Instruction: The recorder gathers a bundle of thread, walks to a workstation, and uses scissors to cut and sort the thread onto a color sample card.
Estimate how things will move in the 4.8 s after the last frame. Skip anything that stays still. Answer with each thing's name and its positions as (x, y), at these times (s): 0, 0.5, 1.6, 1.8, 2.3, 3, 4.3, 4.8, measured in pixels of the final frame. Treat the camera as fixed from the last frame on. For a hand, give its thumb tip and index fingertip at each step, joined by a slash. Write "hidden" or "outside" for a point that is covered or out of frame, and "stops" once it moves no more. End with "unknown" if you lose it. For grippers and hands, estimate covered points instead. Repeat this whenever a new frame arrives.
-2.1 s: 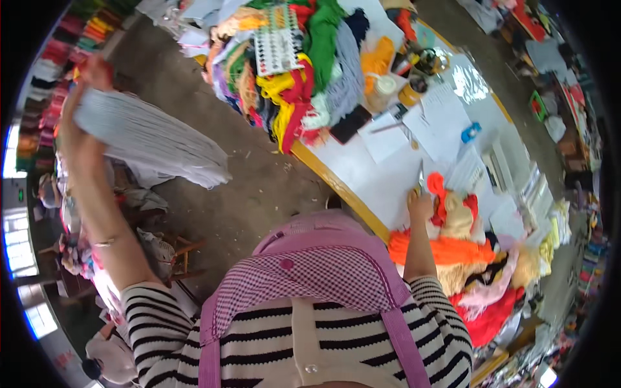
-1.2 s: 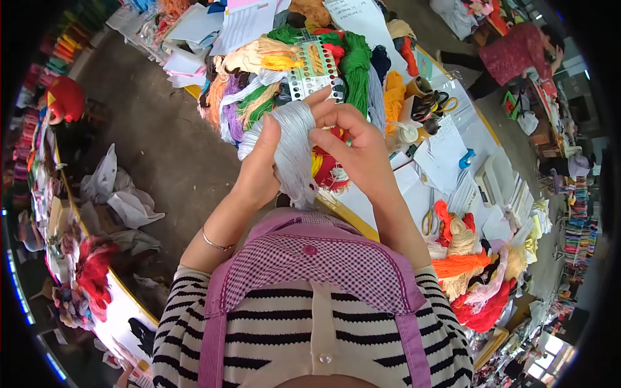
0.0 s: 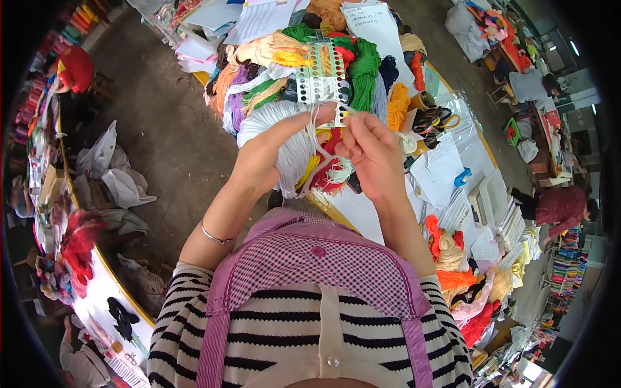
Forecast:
large pale grey thread bundle: (277, 134) (267, 130) (271, 137) (265, 136) (267, 140) (261, 132) hidden (262, 134)
left hand: (309, 120)/(327, 111) (302, 126)/(313, 115) (297, 118)/(317, 108) (293, 120)/(312, 108) (299, 118)/(315, 109) (302, 125)/(314, 114) unknown
right hand: (355, 119)/(340, 122) (331, 136)/(322, 125) (327, 127)/(313, 129) (320, 137)/(312, 123) (317, 138)/(310, 127) (315, 138)/(315, 131) (321, 139)/(316, 126) (317, 137)/(310, 124)

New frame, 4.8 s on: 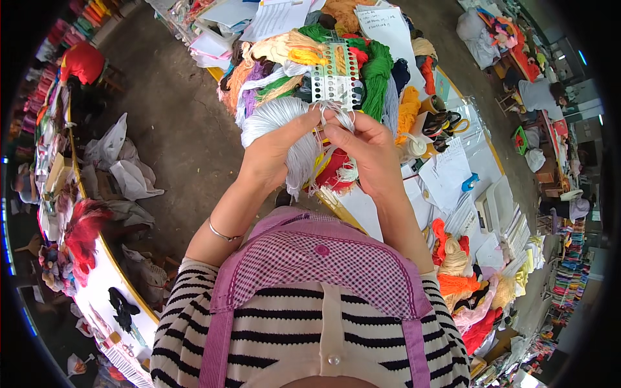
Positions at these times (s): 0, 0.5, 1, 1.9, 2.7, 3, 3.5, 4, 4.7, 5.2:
large pale grey thread bundle: (279, 126) (279, 126) (279, 126) (280, 128) (289, 137) (297, 139) (276, 123) (284, 132) stops
left hand: (316, 114)/(324, 104) (317, 121)/(325, 107) (306, 121)/(319, 113) (300, 108)/(333, 104) (292, 102)/(329, 100) (273, 105)/(325, 95) (313, 120)/(322, 108) (309, 112)/(321, 106) (313, 114)/(323, 104) (317, 121)/(327, 112)
right hand: (334, 131)/(327, 119) (336, 133)/(332, 124) (332, 130)/(324, 119) (332, 133)/(325, 119) (354, 116)/(338, 113) (328, 132)/(321, 125) (336, 127)/(328, 116) (351, 119)/(338, 115) (342, 134)/(335, 124) (348, 135)/(339, 122)

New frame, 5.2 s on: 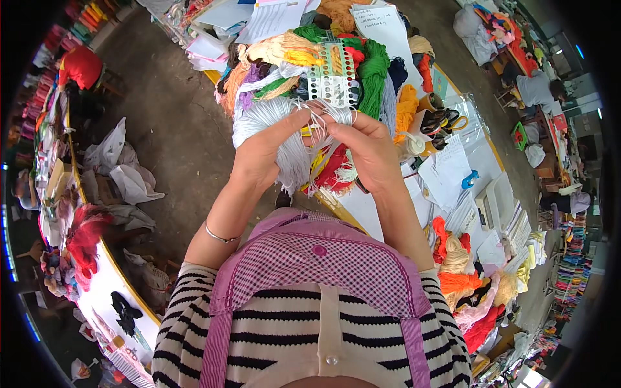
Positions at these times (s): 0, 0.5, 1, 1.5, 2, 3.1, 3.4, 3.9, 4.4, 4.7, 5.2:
large pale grey thread bundle: (274, 128) (277, 132) (276, 135) (268, 123) (266, 124) (151, 138) (174, 99) (270, 84) (269, 79) (270, 88) (267, 77)
thin pale grey thread skein: hidden (322, 106) (330, 101) (333, 113) (332, 113) (488, 193) (442, 114) (333, 78) (331, 72) (329, 74) (313, 71)
color sample card with holes: (332, 76) (332, 76) (332, 76) (332, 76) (332, 76) (332, 76) (332, 76) (328, 91) (325, 87) (325, 91) (322, 87)
left hand: (302, 115)/(313, 107) (273, 97)/(311, 100) (271, 91)/(307, 96) (292, 120)/(305, 108) (299, 118)/(308, 108) (107, 128)/(124, 101) (212, 68)/(220, 70) (311, 74)/(318, 81) (319, 68)/(323, 74) (317, 75)/(321, 83) (291, 65)/(296, 73)
right hand: (334, 128)/(325, 116) (314, 112)/(306, 106) (336, 107)/(327, 111) (318, 126)/(313, 122) (319, 123)/(315, 123) (519, 189)/(516, 190) (455, 86)/(453, 91) (330, 79)/(335, 80) (325, 76)/(331, 79) (321, 77)/(326, 78) (320, 77)/(326, 74)

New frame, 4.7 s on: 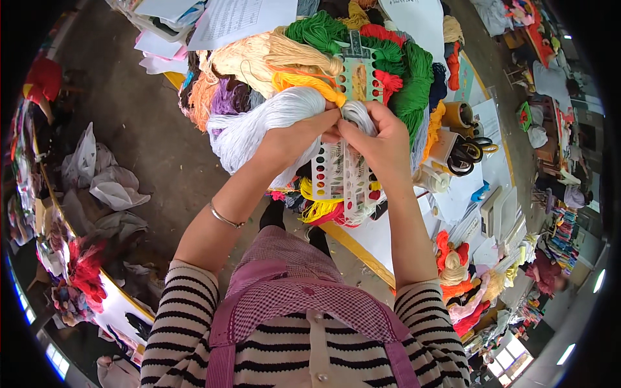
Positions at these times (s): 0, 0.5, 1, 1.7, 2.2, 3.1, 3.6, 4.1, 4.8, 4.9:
large pale grey thread bundle: (262, 131) (257, 123) (262, 121) (270, 120) (140, 138) (251, 116) (227, 114) (243, 109) (257, 293) (268, 305)
thin pale grey thread skein: (356, 115) (332, 108) (324, 111) (350, 119) (300, 115) (330, 116) (299, 114) (305, 110) (275, 119) (275, 119)
left hand: (337, 113)/(339, 115) (296, 102)/(301, 106) (299, 94)/(310, 106) (341, 122)/(347, 119) (161, 101)/(160, 89) (314, 121)/(315, 121) (273, 111)/(273, 106) (284, 99)/(288, 86) (306, 327)/(315, 239) (330, 340)/(341, 269)
right hand: (345, 123)/(350, 118) (344, 125)/(351, 110) (338, 127)/(345, 113) (343, 116)/(338, 100) (343, 117)/(343, 111) (338, 123)/(339, 115) (323, 125)/(323, 114) (320, 126)/(327, 106) (273, 298)/(275, 249) (270, 311)/(271, 264)

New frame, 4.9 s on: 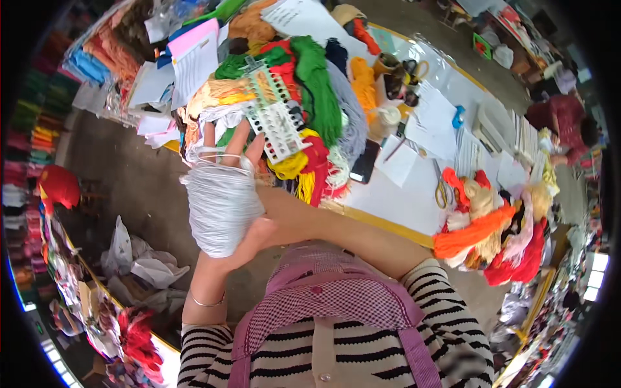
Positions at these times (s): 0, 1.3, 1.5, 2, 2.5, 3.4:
large pale grey thread bundle: (223, 206) (377, 238) (376, 212) (377, 183) (363, 142) (266, 42)
left hand: (263, 206)/(242, 138) (390, 262)/(401, 211) (380, 216)/(385, 190) (380, 194)/(365, 181) (343, 84)/(346, 86) (258, 63)/(261, 51)
right hand: (248, 242)/(236, 197) (394, 237)/(390, 201) (373, 227)/(362, 214) (386, 190)/(383, 176) (388, 180)/(379, 179) (418, 179)/(417, 183)

